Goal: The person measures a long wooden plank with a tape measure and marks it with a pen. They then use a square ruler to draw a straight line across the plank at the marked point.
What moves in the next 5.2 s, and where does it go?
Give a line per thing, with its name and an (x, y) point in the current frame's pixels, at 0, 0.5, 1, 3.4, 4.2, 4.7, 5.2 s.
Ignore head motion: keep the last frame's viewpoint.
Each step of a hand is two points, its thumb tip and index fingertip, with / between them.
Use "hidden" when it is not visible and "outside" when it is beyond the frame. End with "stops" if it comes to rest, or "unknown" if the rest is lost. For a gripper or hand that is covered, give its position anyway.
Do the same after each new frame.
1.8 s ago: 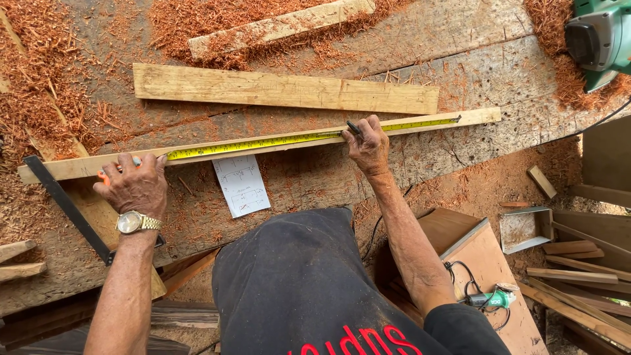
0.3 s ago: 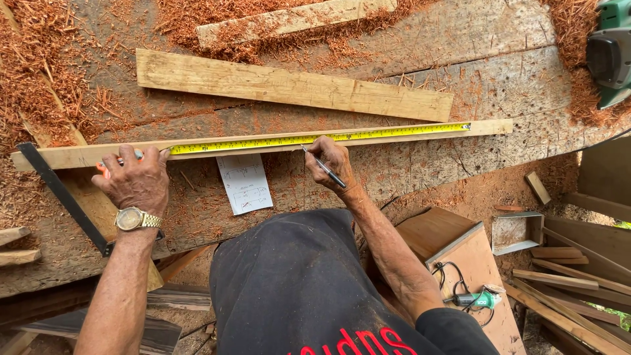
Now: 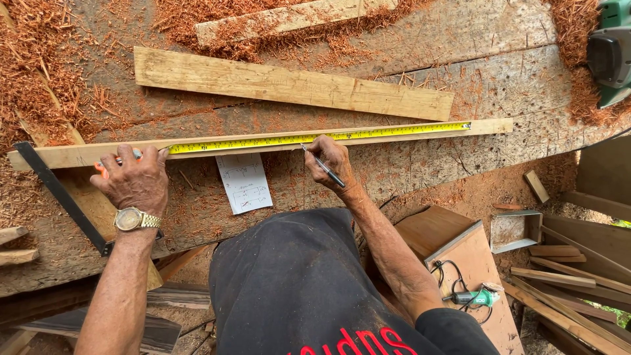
orange tape measure with yellow blade: (281, 141) (281, 141) (285, 138) (126, 138) (145, 141) stops
black pen: (326, 170) (326, 166) (443, 138) (309, 121) (307, 119) stops
left hand: (166, 155)/(149, 161) (165, 155)/(148, 162) (168, 155)/(151, 163) outside (13, 162)/outside (14, 160)/outside (31, 158)/(11, 149)
right hand: (310, 152)/(313, 151) (309, 151)/(312, 151) (427, 112)/(408, 122) (307, 132)/(306, 126) (303, 125)/(306, 124) (298, 125)/(302, 120) (300, 125)/(303, 117)

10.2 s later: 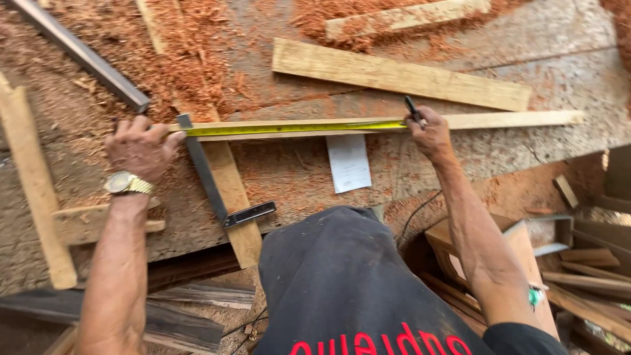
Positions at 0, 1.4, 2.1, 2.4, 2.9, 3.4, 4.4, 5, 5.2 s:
orange tape measure with yellow blade: (268, 129) (281, 124) (275, 118) (278, 115) (271, 126) (274, 126) (275, 124) stops
left hand: (186, 138)/(163, 137) (183, 132)/(159, 114) (168, 125)/(166, 115) (171, 125)/(163, 116) (171, 144)/(154, 139) (165, 141)/(153, 128) (170, 139)/(147, 123) (168, 121)/(150, 118) (168, 126)/(147, 120)

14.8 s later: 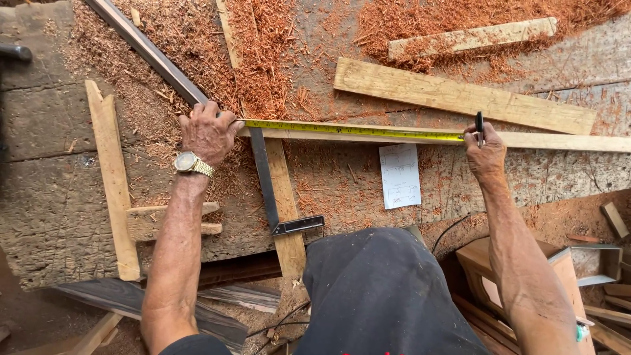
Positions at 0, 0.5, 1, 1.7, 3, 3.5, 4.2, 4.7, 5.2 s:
orange tape measure with yellow blade: (333, 129) (332, 128) (334, 129) (334, 129) (323, 128) (320, 129) (327, 128) stops

